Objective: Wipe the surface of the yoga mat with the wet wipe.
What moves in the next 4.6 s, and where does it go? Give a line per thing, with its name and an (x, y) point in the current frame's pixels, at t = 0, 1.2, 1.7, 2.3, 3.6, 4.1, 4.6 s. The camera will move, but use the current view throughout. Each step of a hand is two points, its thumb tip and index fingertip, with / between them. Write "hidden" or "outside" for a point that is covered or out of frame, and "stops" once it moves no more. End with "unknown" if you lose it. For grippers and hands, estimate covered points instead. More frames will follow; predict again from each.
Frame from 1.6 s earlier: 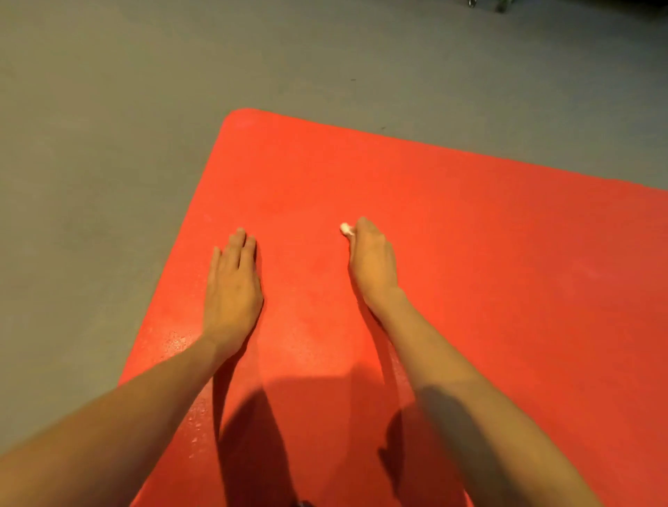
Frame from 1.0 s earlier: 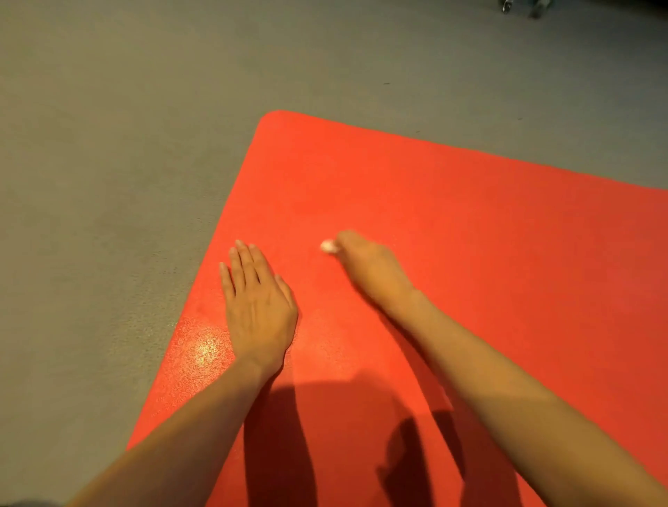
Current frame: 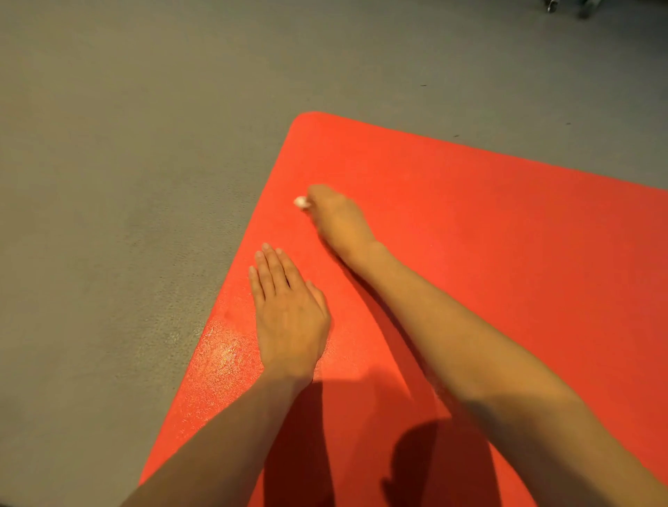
white wet wipe: (303, 203) (423, 226) (437, 241) (388, 286) (368, 294) (353, 288) (259, 396)
red yoga mat: (514, 335) (514, 335) (514, 335) (514, 335) (514, 335) (514, 335) (554, 383)
left hand: (303, 282)/(273, 253) (303, 281)/(273, 250) (304, 279)/(274, 248) (304, 280)/(275, 248) (305, 277)/(279, 244) (302, 277)/(287, 246) (257, 292)/(226, 274)
right hand: (304, 204)/(312, 208) (425, 223)/(433, 234) (434, 246)/(442, 253) (390, 301)/(392, 296) (372, 299)/(377, 297) (354, 294)/(358, 296) (279, 410)/(267, 398)

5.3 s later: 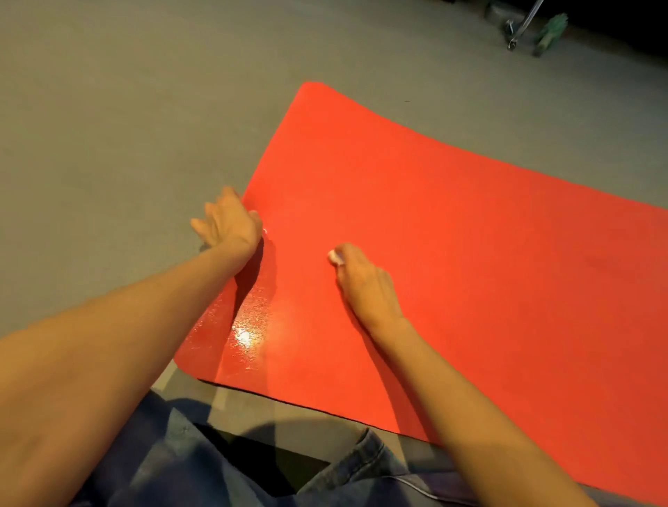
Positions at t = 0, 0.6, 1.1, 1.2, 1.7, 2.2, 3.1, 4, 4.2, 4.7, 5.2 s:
white wet wipe: (335, 257) (284, 305) (282, 313) (333, 274) (271, 331) (260, 344) (223, 373) (230, 361) (269, 362) (277, 369) (324, 362)
left hand: (250, 213)/(237, 207) (248, 269)/(255, 238) (254, 305)/(259, 241) (254, 304)/(259, 240) (253, 309)/(259, 241) (254, 304)/(261, 239) (217, 291)/(259, 244) (215, 288)/(258, 243) (219, 276)/(260, 245) (259, 294)/(263, 280) (258, 337)/(274, 275)
right hand: (336, 258)/(336, 257) (288, 309)/(291, 316) (286, 316)/(294, 319) (334, 272)/(339, 274) (279, 339)/(276, 337) (272, 351)/(266, 349) (239, 374)/(233, 372) (239, 386)/(239, 378) (274, 393)/(273, 376) (285, 382)/(274, 379) (329, 411)/(322, 397)

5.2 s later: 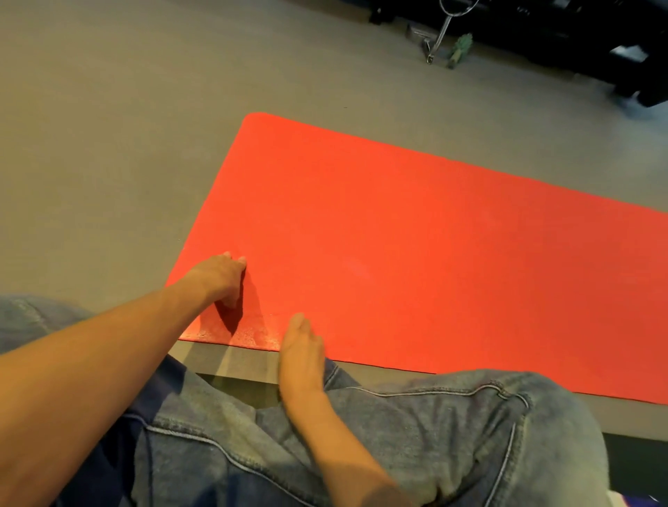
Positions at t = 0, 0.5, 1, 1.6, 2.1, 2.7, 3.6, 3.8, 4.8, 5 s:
white wet wipe: (288, 314) (323, 307) (355, 301) (350, 291) (369, 291) (358, 281) (298, 284) (315, 277) (348, 231) (287, 260)
left hand: (231, 303)/(240, 253) (230, 307)/(240, 253) (237, 294)/(238, 258) (247, 309)/(245, 274) (256, 303)/(247, 279) (256, 302)/(246, 277) (254, 298)/(246, 279) (253, 298)/(246, 278) (264, 233)/(268, 223) (271, 229)/(270, 215)
right hand: (295, 348)/(288, 338) (352, 338)/(356, 321) (363, 300)/(362, 294) (355, 289)/(353, 284) (371, 291)/(377, 275) (355, 279)/(353, 283) (302, 284)/(303, 288) (322, 283)/(320, 281) (351, 234)/(354, 238) (295, 270)/(292, 264)

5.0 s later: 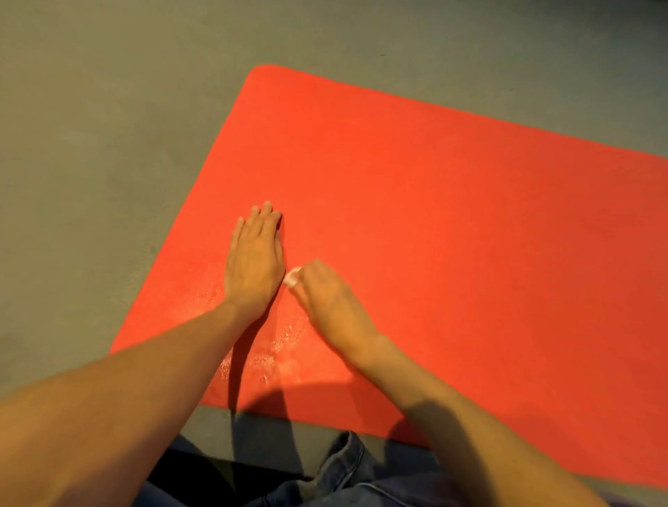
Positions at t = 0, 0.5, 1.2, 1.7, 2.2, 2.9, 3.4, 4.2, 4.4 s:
white wet wipe: (292, 277) (292, 243) (306, 255) (336, 253) (344, 264) (366, 182) (428, 268) (341, 391) (344, 386)
red yoga mat: (451, 256) (451, 256) (451, 256) (451, 256) (451, 256) (451, 256) (451, 256) (451, 256) (468, 259)
left hand: (273, 231)/(274, 210) (270, 230)/(259, 202) (262, 232)/(260, 198) (267, 232)/(261, 199) (273, 226)/(263, 204) (274, 226)/(264, 209) (281, 246)/(279, 238) (295, 439)/(297, 394) (312, 426)/(306, 412)
right hand: (303, 290)/(297, 283) (293, 249)/(301, 251) (315, 255)/(314, 254) (346, 265)/(343, 258) (344, 270)/(349, 271) (372, 179)/(378, 178) (433, 269)/(434, 267) (355, 397)/(360, 376) (461, 411)/(462, 387)

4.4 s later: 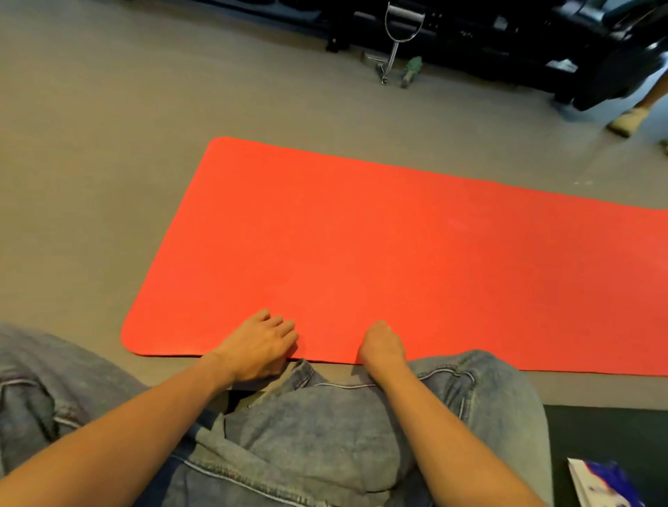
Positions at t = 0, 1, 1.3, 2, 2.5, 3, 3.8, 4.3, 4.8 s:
white wet wipe: (298, 333) (306, 316) (308, 311) (275, 280) (260, 275) (240, 267) (256, 239) (286, 242) (300, 251)
red yoga mat: (388, 261) (364, 268) (342, 254) stops
left hand: (278, 360)/(273, 351) (257, 321)/(255, 312) (241, 303)/(239, 290) (245, 291)/(235, 271) (228, 288)/(207, 271) (226, 286)/(202, 272) (226, 285)/(203, 271) (227, 288)/(206, 274) (295, 233)/(290, 235)
right hand: (377, 337)/(379, 327) (343, 336)/(343, 322) (310, 308)/(313, 304) (276, 282)/(280, 283) (258, 274)/(262, 272) (242, 272)/(249, 273) (258, 241)/(263, 238) (286, 242)/(292, 244) (334, 246)/(341, 232)

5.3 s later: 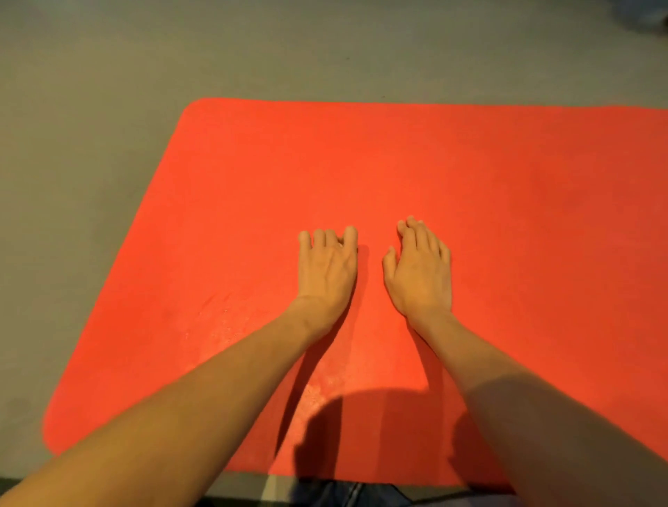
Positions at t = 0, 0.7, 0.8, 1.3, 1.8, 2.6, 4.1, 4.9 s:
white wet wipe: (339, 254) (334, 240) (355, 256) (300, 234) (252, 214) (264, 232) hidden hidden
left hand: (336, 263)/(335, 252) (342, 257)/(343, 251) (369, 279)/(365, 282) (349, 258)/(342, 260) (247, 212)/(237, 217) (258, 216)/(241, 221) (358, 280)/(359, 288) (325, 221)/(312, 235)

